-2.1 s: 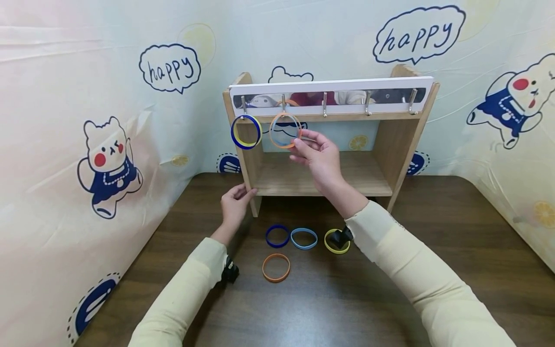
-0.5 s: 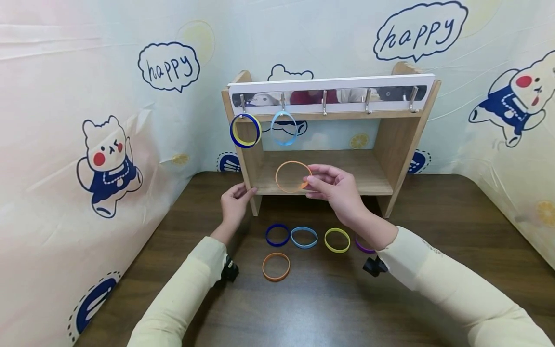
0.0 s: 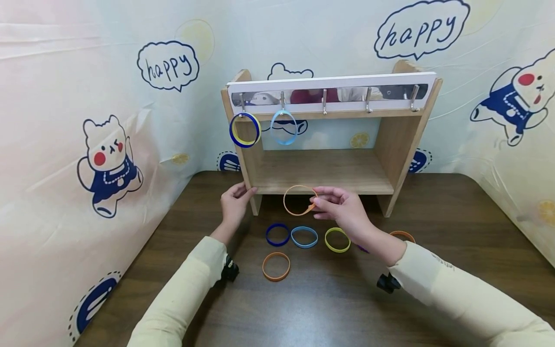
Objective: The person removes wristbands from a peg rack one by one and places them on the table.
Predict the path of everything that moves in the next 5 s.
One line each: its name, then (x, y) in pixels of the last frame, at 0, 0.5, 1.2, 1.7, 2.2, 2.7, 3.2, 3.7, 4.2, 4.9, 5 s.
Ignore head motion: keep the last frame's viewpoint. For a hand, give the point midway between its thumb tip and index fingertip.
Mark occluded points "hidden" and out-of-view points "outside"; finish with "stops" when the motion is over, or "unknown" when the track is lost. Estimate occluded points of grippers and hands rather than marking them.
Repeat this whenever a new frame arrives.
orange wristband: (300, 200) (303, 221) (310, 246) (311, 262) (310, 266) stops
right hand: (305, 196) (308, 217) (315, 242) (315, 257) (313, 261) (312, 263) (310, 264) (310, 264) (313, 263) (308, 223) (307, 216)

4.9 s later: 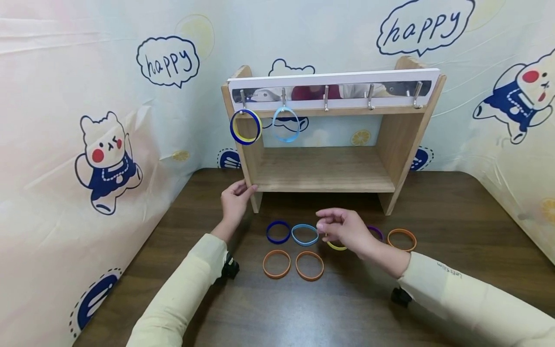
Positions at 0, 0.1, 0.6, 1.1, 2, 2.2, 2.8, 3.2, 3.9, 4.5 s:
light blue wristband: (286, 124) (286, 124) (286, 124) (286, 124) (286, 124) (286, 125) (285, 125) (285, 120) (284, 130) (299, 155)
right hand: (309, 222) (308, 215) (304, 178) (296, 151) (289, 131) (288, 130) (287, 130) (288, 126) (289, 135) (305, 157)

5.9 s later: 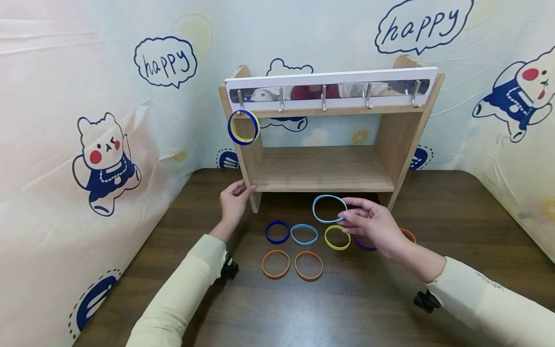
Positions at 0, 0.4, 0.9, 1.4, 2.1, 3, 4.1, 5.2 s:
light blue wristband: (330, 208) (334, 225) (341, 241) (344, 255) (346, 266) stops
right hand: (334, 208) (338, 224) (345, 239) (349, 251) (350, 262) (347, 265) (346, 255) (297, 188)

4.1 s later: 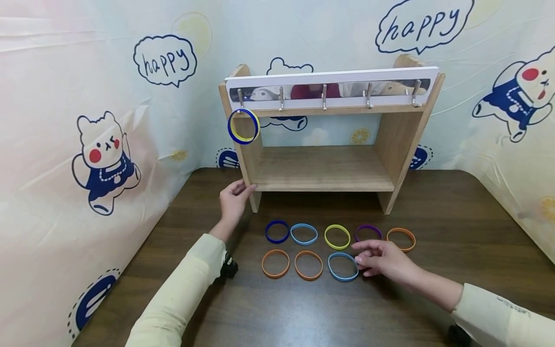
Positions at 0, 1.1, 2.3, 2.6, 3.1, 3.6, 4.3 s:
right hand: (346, 255) (298, 188) (252, 139) (248, 135) (242, 134) (243, 132) (245, 126)

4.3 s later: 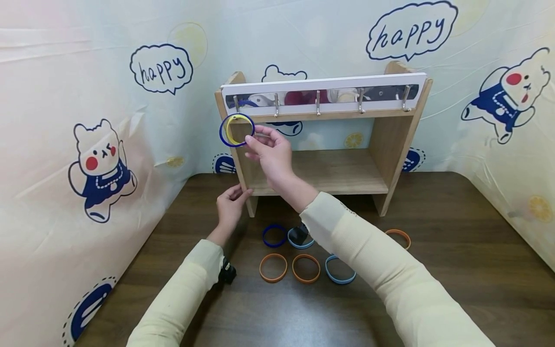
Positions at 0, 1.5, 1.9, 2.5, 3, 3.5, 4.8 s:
dark blue wristband: (237, 130) (291, 173) (310, 189) (338, 207) (358, 223) (370, 240) (373, 268)
right hand: (241, 132) (297, 171) (316, 186) (342, 204) (364, 221) (375, 240) (378, 264)

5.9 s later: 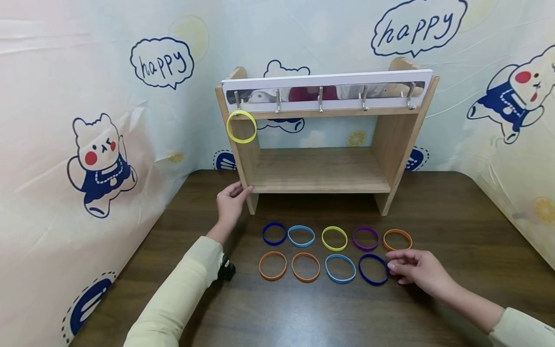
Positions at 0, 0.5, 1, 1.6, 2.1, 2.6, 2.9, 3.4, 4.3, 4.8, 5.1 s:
yellow wristband: (241, 126) (241, 126) (241, 126) (241, 126) (241, 126) (241, 126) (241, 126) (242, 127) (242, 125) (238, 129) (245, 139)
right hand: (380, 261) (372, 238) (344, 202) (300, 171) (274, 150) (256, 137) (249, 132) (244, 130) (245, 125) (244, 129) (250, 138)

